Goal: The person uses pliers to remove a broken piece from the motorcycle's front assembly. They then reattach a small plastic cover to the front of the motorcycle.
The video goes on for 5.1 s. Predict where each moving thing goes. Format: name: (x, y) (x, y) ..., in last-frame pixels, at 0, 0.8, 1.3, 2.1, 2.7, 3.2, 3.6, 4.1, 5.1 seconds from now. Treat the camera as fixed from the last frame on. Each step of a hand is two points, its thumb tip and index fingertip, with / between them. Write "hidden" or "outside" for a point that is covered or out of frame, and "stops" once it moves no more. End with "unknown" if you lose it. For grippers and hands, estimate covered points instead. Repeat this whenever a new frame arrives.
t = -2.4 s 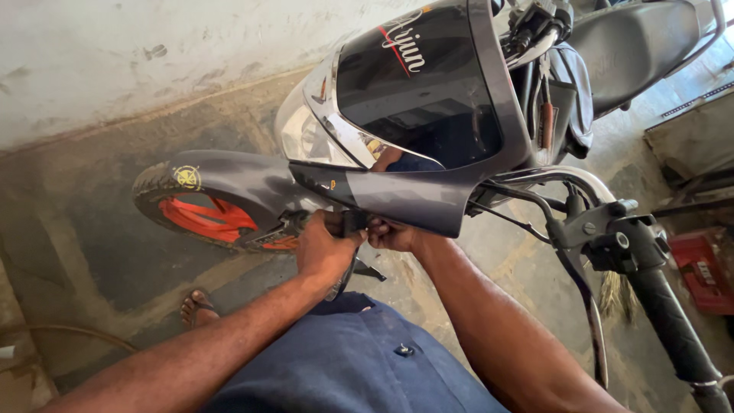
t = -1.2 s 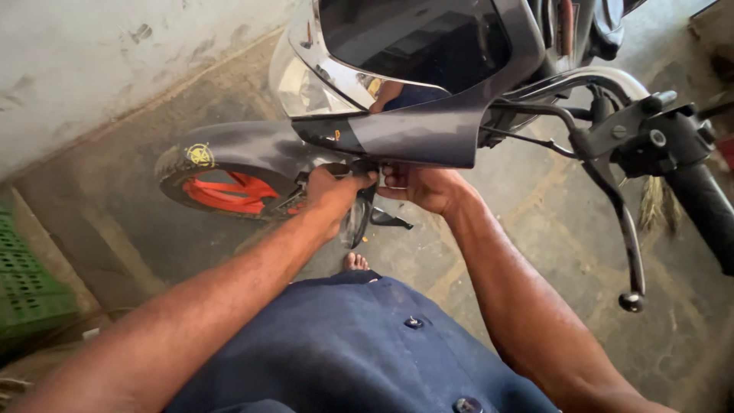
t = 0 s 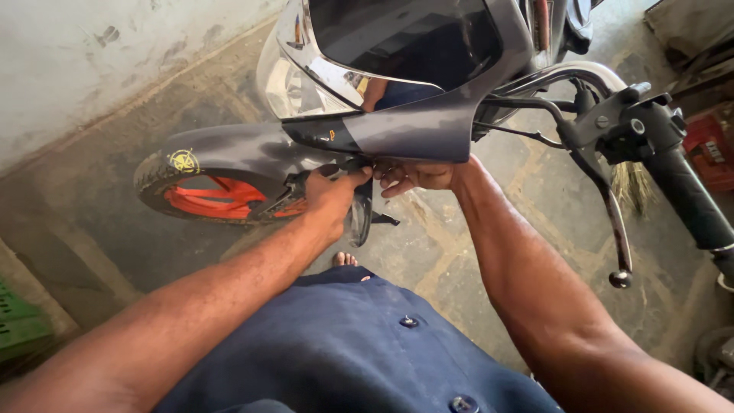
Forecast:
left hand: (368, 169)/(345, 164) (373, 187)/(373, 200) (366, 179)/(364, 188) (368, 182)/(367, 192) (365, 178)/(370, 192) (371, 195)/(377, 202) (373, 184)/(373, 189) (371, 176)/(369, 180) (379, 181)/(374, 182)
right hand: (380, 154)/(373, 161) (396, 151)/(382, 159) (382, 151)/(378, 158) (382, 149)/(380, 154) (375, 149)/(378, 157) (373, 149)/(386, 153) (374, 147)/(386, 155) (379, 159)/(390, 164) (384, 152)/(397, 161)

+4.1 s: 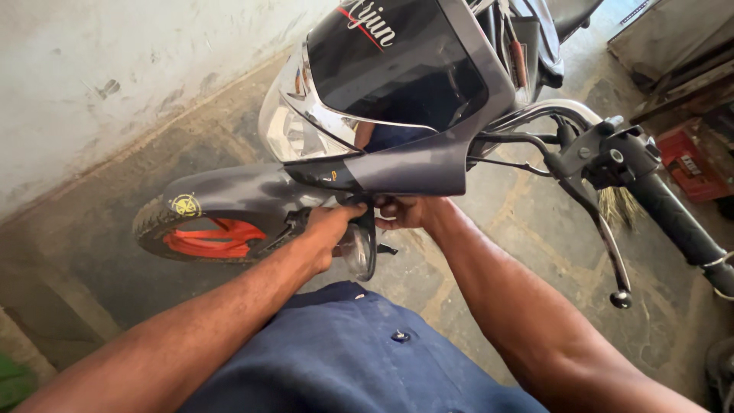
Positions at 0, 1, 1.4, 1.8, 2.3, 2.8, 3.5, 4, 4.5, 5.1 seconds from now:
clear turn signal with black housing: (360, 245) (363, 249) (359, 250) (360, 250) (381, 247) (399, 227) stops
left hand: (363, 207)/(362, 210) (371, 212)/(366, 212) (369, 213)/(363, 218) (369, 213)/(365, 215) (365, 218)/(363, 224) (296, 161)/(300, 167) (292, 96)/(295, 99) (234, 98)/(248, 92) (188, 119)/(200, 114) (167, 138)/(174, 143)
right hand: (370, 189)/(380, 193) (374, 182)/(387, 190) (373, 179)/(386, 189) (377, 170)/(386, 188) (401, 183)/(406, 192) (454, 192)/(438, 196) (459, 229)/(460, 237) (347, 357)/(346, 361) (180, 335)/(205, 352) (159, 323)/(163, 335)

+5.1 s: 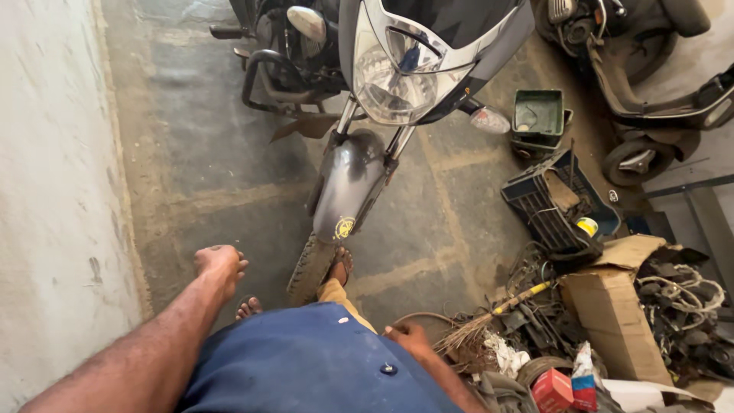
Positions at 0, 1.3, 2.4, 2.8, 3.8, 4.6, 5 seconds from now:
clear turn signal with black housing: (486, 118) (499, 114) (496, 111) (496, 111) (496, 111) (504, 120) (505, 120)
left hand: (231, 252)/(238, 249) (231, 253)/(236, 254) (243, 248)/(247, 250) (264, 246)/(267, 247) (252, 254)/(256, 254) (247, 256)/(249, 258) (250, 254)/(250, 255)
right hand: (386, 326)/(387, 330) (519, 116)/(512, 125) (472, 183)/(456, 202) (391, 304)/(400, 306) (521, 136)/(513, 148) (521, 117)/(511, 127) (522, 117)/(512, 126)

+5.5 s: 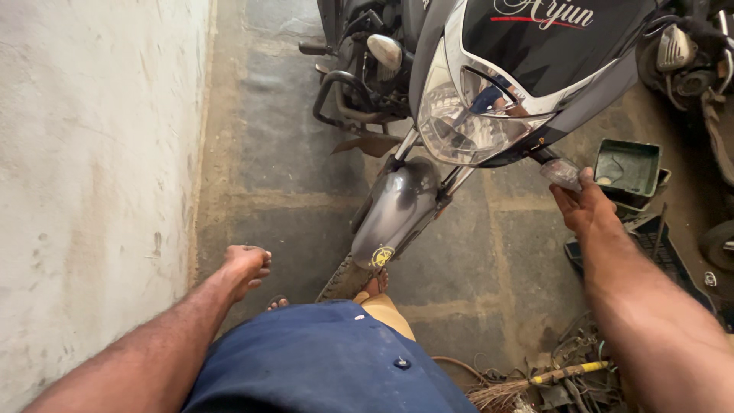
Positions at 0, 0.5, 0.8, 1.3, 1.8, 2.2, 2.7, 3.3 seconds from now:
left hand: (269, 254)/(269, 256) (270, 254)/(271, 255) (269, 255)/(269, 258) (274, 256)/(275, 259) (284, 274)/(286, 277) (283, 272)/(286, 278) (373, 281)/(378, 276) (490, 255)/(504, 262)
right hand: (588, 169)/(575, 177) (601, 169)/(577, 182) (528, 236)/(497, 249) (446, 307)/(438, 317) (433, 343)/(428, 356) (438, 329)/(432, 338) (469, 329)/(455, 341) (548, 228)/(499, 205)

